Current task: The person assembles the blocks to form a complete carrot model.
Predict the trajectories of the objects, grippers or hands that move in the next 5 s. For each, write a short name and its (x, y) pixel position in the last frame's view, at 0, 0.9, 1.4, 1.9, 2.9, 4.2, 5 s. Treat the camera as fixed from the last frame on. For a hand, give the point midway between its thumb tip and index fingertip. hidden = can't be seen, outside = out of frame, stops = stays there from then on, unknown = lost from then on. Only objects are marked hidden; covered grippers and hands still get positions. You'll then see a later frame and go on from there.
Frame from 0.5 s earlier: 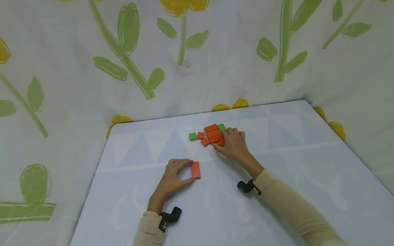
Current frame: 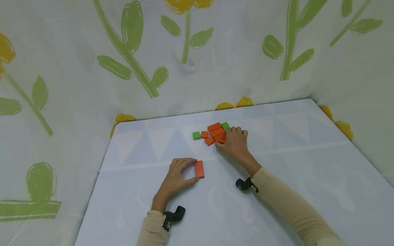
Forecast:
orange rectangular block: (220, 137) (216, 154) (209, 165) (206, 168) stops
orange rectangular block: (217, 132) (217, 132) (217, 132) (217, 132) (217, 132) (216, 134) (215, 161)
right hand: (221, 138) (217, 155) (210, 167) (207, 169) (217, 132) (215, 135) (214, 163)

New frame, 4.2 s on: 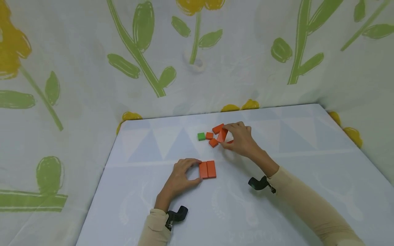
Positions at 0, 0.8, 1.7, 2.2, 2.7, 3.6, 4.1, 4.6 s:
orange rectangular block: (222, 135) (221, 163) (219, 169) stops
small orange square block: (214, 143) (214, 143) (214, 143) (214, 143) (213, 145) (213, 162) (210, 180) (210, 181)
right hand: (221, 136) (219, 165) (217, 163) (213, 141) (213, 146) (213, 164) (210, 182) (210, 183)

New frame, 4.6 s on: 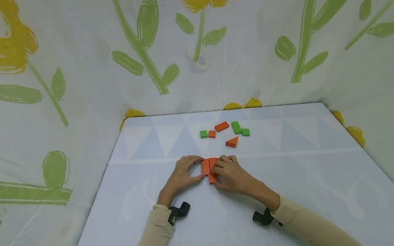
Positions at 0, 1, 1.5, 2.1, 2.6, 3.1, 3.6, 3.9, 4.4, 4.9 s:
small orange square block: (212, 134) (212, 134) (212, 133) (219, 148) (223, 174) (220, 178) stops
right hand: (212, 180) (212, 134) (212, 134) (219, 151) (222, 176) (221, 180) (220, 181) (221, 174) (227, 139) (226, 125)

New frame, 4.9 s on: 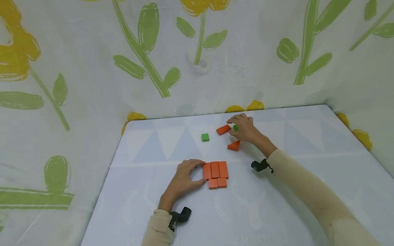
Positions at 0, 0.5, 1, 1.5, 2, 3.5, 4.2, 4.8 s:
orange rectangular block: (223, 129) (221, 131) (222, 132) (224, 146) (221, 173) (220, 192) stops
right hand: (228, 128) (225, 131) (226, 134) (228, 148) (228, 173) (226, 183) (235, 146) (236, 152)

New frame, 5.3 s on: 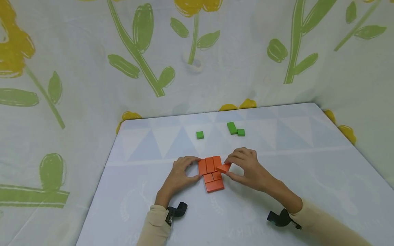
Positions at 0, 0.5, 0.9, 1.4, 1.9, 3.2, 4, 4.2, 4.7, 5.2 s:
orange triangular block: (223, 168) (218, 181) (215, 195) stops
green rectangular block: (232, 128) (232, 128) (232, 128) (232, 128) (232, 128) (232, 128) (232, 127) (232, 127) (229, 127) (221, 130)
right hand: (225, 171) (220, 183) (217, 196) (218, 195) (217, 194) (229, 140) (232, 130) (232, 129) (232, 129) (225, 132)

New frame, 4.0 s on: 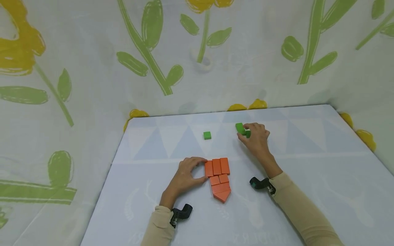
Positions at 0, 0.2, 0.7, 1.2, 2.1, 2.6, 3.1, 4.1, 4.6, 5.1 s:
green rectangular block: (241, 128) (241, 128) (238, 128) (230, 131) (217, 144) (215, 149) (215, 153) stops
right hand: (240, 131) (241, 130) (241, 131) (233, 133) (222, 145) (220, 150) (219, 153) (221, 145) (211, 133) (208, 134)

